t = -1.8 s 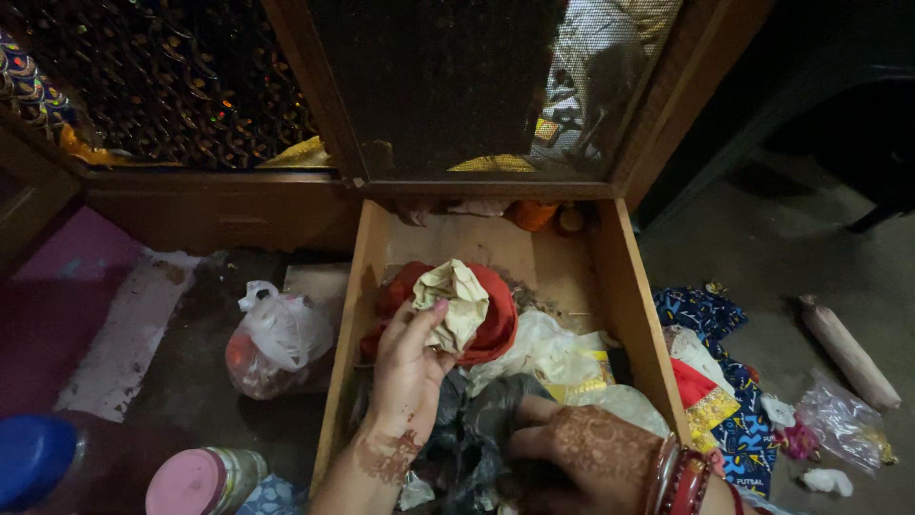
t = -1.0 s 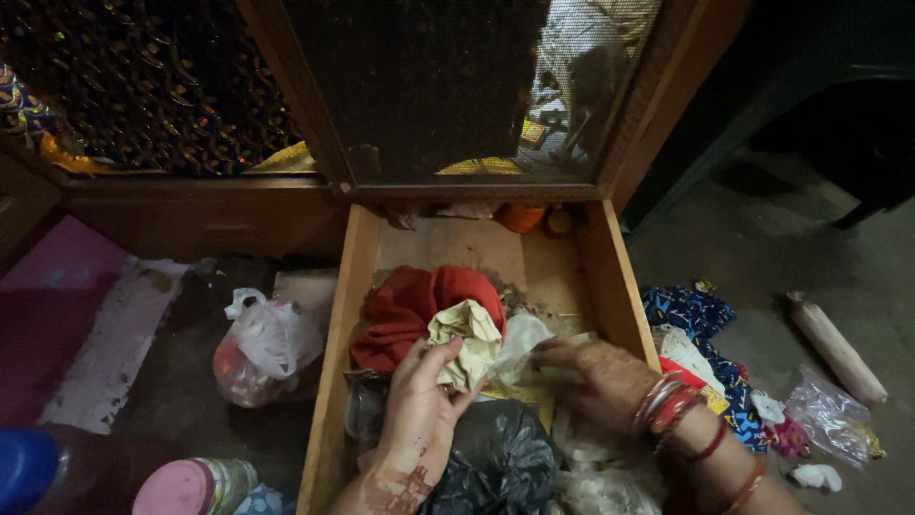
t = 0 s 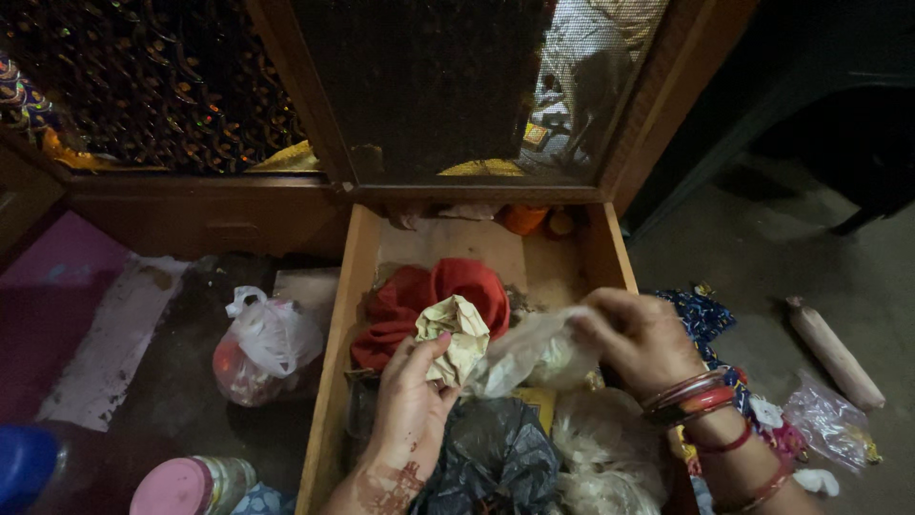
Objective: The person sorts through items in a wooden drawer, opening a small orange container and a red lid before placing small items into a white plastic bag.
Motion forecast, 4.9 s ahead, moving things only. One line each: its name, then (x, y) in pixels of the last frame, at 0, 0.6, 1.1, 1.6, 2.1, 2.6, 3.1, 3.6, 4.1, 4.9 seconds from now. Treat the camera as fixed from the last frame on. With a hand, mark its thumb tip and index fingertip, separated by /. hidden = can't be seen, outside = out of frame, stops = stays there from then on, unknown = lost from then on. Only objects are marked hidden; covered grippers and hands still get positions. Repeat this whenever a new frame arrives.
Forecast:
crumpled cream paper: (453, 338) (460, 338) (457, 340) (413, 310) (425, 329) (533, 507) (519, 432) (435, 326) (464, 345) (504, 358)
thin white plastic bag: (535, 352) (522, 353) (541, 351) (519, 344) (516, 367) (526, 392) (527, 367) (575, 297) (551, 309) (520, 316)
left hand: (436, 338)/(443, 327) (433, 332)/(454, 327) (427, 328)/(450, 330) (375, 308)/(410, 295) (388, 318)/(428, 298) outside (492, 421)/(528, 395) (396, 324)/(432, 319) (429, 338)/(455, 330) (479, 354)/(504, 352)
right hand: (573, 320)/(576, 325) (562, 368)/(533, 343) (586, 316)/(574, 280) (556, 382)/(552, 374) (580, 398)/(568, 381) (568, 432)/(550, 390) (583, 463)/(540, 411) (643, 288)/(621, 278) (576, 330)/(574, 297) (569, 338)/(552, 330)

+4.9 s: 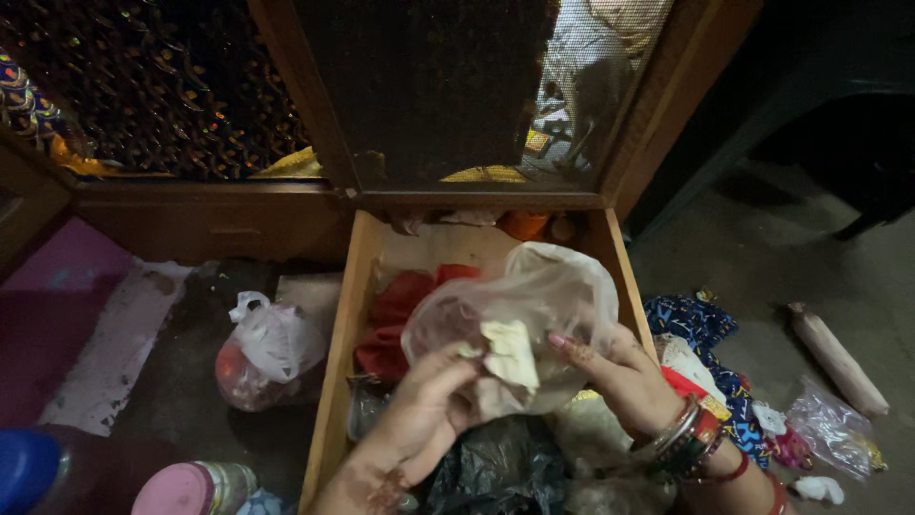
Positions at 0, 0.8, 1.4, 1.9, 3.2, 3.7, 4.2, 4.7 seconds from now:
crumpled cream paper: (506, 365) (451, 344) (400, 334) (403, 343) (554, 452) (570, 487) (431, 400) (419, 416)
thin white plastic bag: (522, 322) (520, 348) (506, 349) (531, 358) (579, 351) (579, 379) (536, 348) (530, 357)
left hand: (481, 361)/(506, 358) (427, 333)/(448, 318) (378, 313)/(418, 303) (377, 315)/(421, 317) (535, 415)/(568, 410) (546, 454)/(595, 455) (421, 365)/(455, 364) (415, 381)/(450, 377)
right hand: (571, 345)/(554, 338) (590, 345)/(572, 335) (549, 351)/(562, 278) (599, 330)/(593, 313) (554, 387)/(542, 377) (560, 411)/(552, 400) (599, 332)/(592, 325) (575, 334)/(580, 266)

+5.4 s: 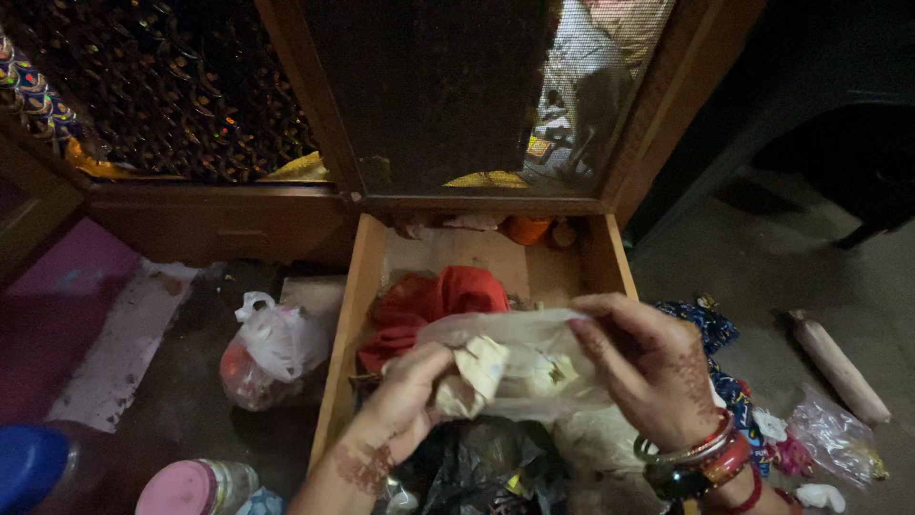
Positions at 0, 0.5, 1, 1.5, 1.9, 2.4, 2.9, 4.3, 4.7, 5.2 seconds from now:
crumpled cream paper: (473, 375) (468, 391) (415, 363) (431, 409) (480, 439) (548, 507) (527, 456) outside outside outside
thin white plastic bag: (522, 362) (521, 356) (519, 355) (542, 350) (545, 351) (577, 361) (585, 378) (557, 403) stops
black plastic bag: (493, 466) (493, 466) (493, 466) (493, 466) (493, 466) (493, 466) (493, 466) (493, 466) outside outside
left hand: (451, 347)/(480, 343) (456, 359)/(494, 352) (403, 331)/(429, 328) (442, 337)/(453, 359) (501, 367)/(495, 352) (580, 427)/(603, 392) (536, 379)/(523, 360) outside (447, 455)/(444, 462) (421, 415)/(454, 467)
right hand: (577, 328)/(571, 308) (575, 342)/(568, 330) (545, 382)/(534, 360) (524, 368)/(529, 351) (545, 355)/(542, 361) (554, 325)/(529, 333) (566, 328)/(535, 336) (626, 414)/(593, 419) (493, 463)/(476, 459) (547, 456)/(548, 428)

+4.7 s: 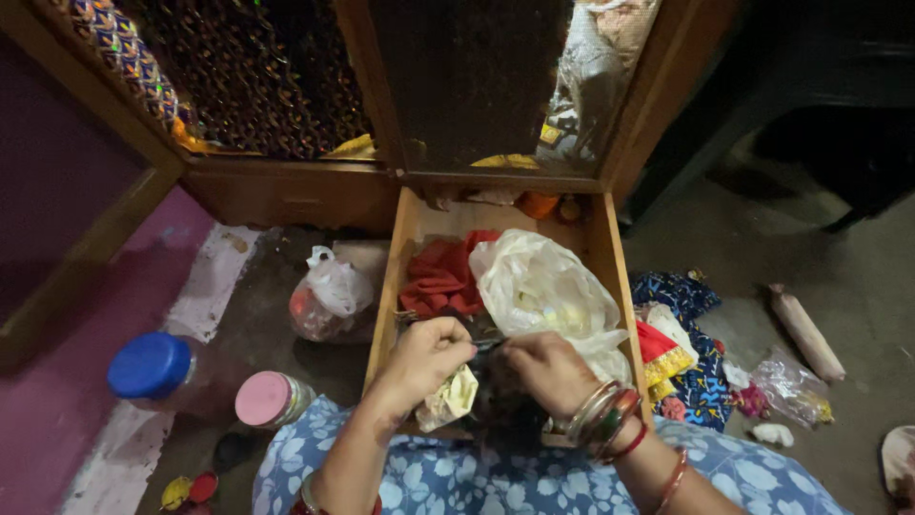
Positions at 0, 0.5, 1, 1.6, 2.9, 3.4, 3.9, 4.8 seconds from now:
crumpled cream paper: (449, 398) (456, 389) (576, 291) (555, 275) (553, 294) (553, 294) (553, 294) hidden
thin white plastic bag: (543, 293) (543, 293) (543, 289) (528, 287) (515, 292) (508, 280) (508, 280) (539, 299)
translucent bag of cotton wicks: (600, 369) (600, 369) (600, 369) (600, 369) (637, 375) (673, 328) (662, 349) (561, 291)
black plastic bag: (497, 393) (571, 405) stops
left hand: (472, 349)/(469, 355) (463, 296)/(481, 331) (553, 268)/(559, 266) (513, 298)/(513, 279) (456, 316)/(450, 268) (534, 329)/(525, 265) (566, 338)/(566, 309) (508, 279)/(508, 270)
right hand: (504, 356)/(492, 357) (541, 337)/(543, 323) (561, 362)/(556, 324) (546, 297)/(563, 265) (630, 379)/(617, 351) (693, 322)/(663, 306) (656, 326)/(626, 302) (553, 309)/(548, 289)

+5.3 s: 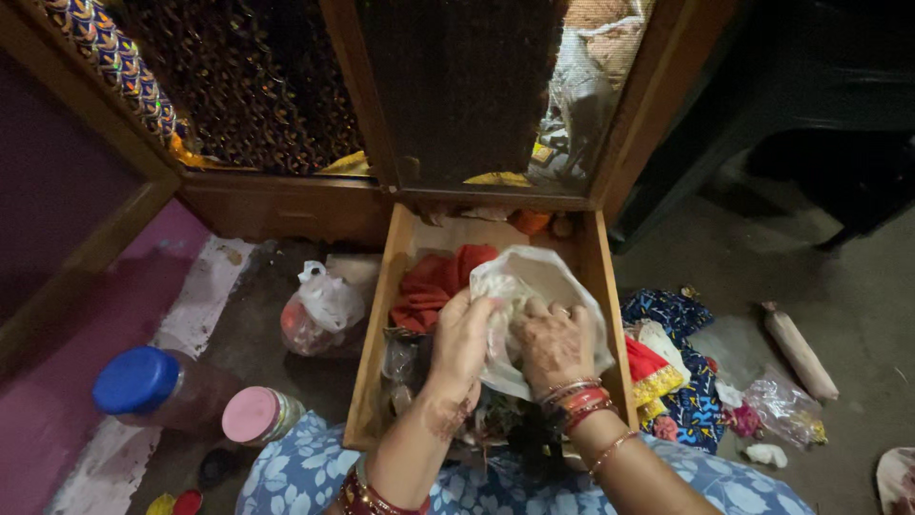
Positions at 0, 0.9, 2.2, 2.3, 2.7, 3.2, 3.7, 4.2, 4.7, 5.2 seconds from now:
thin white plastic bag: (536, 308) (509, 324) (576, 276) (578, 278) (588, 288) (539, 297) (546, 305) (529, 324) (565, 341) (532, 318)
left hand: (499, 297)/(511, 299) (456, 296)/(456, 288) (552, 372)/(528, 286) (550, 375)/(534, 300) (477, 300)/(495, 302) (502, 322)/(559, 326) (485, 299)/(498, 329) (481, 306)/(480, 296) (528, 314)/(539, 279) (466, 292)/(481, 306)
right hand: (524, 345)/(516, 323) (553, 312)/(552, 300) (580, 273)/(578, 255) (591, 275)/(568, 269) (644, 259)/(629, 266) (564, 304)/(547, 304) (570, 305)/(559, 287) (572, 319)/(564, 297) (557, 299)/(543, 282) (581, 327)/(574, 285)

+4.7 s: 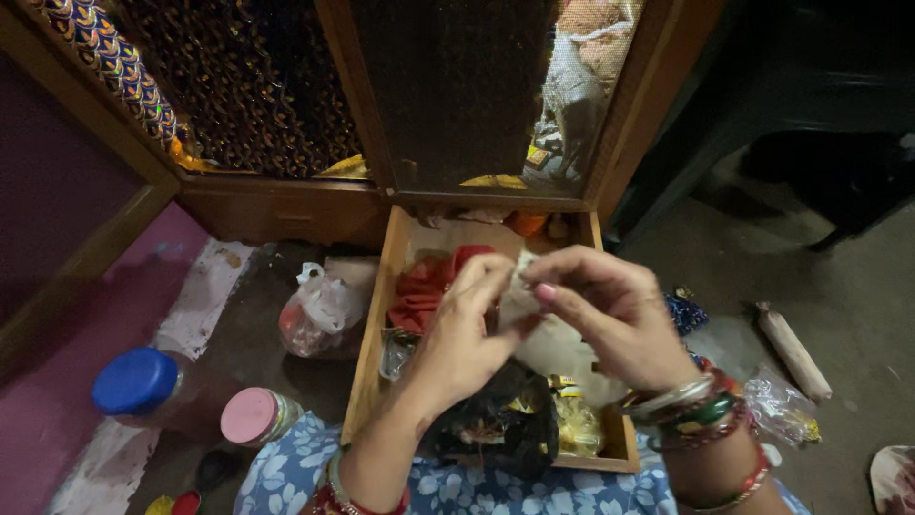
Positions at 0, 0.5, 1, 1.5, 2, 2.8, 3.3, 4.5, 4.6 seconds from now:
thin white plastic bag: (550, 336) (522, 316) (505, 328) (486, 319) (466, 323) (524, 386) (480, 332) stops
translucent bag of cotton wicks: hidden hidden (527, 328) (505, 320) (545, 318) (556, 271) (469, 415) (468, 401) (462, 402)
left hand: (518, 312)/(528, 278) (458, 292)/(472, 306) (473, 350)/(473, 255) (466, 338)/(456, 273) (470, 370)/(463, 316) (500, 457)/(513, 389) (411, 398)/(395, 361) (404, 410)/(402, 359) (438, 413)/(391, 352)
right hand: (546, 297)/(532, 281) (571, 326)/(565, 285) (510, 361)/(521, 296) (511, 322)/(518, 286) (579, 262)/(569, 264) (610, 200)/(571, 199) (465, 372)/(463, 356) (528, 347)/(530, 341) (517, 359)/(515, 351)

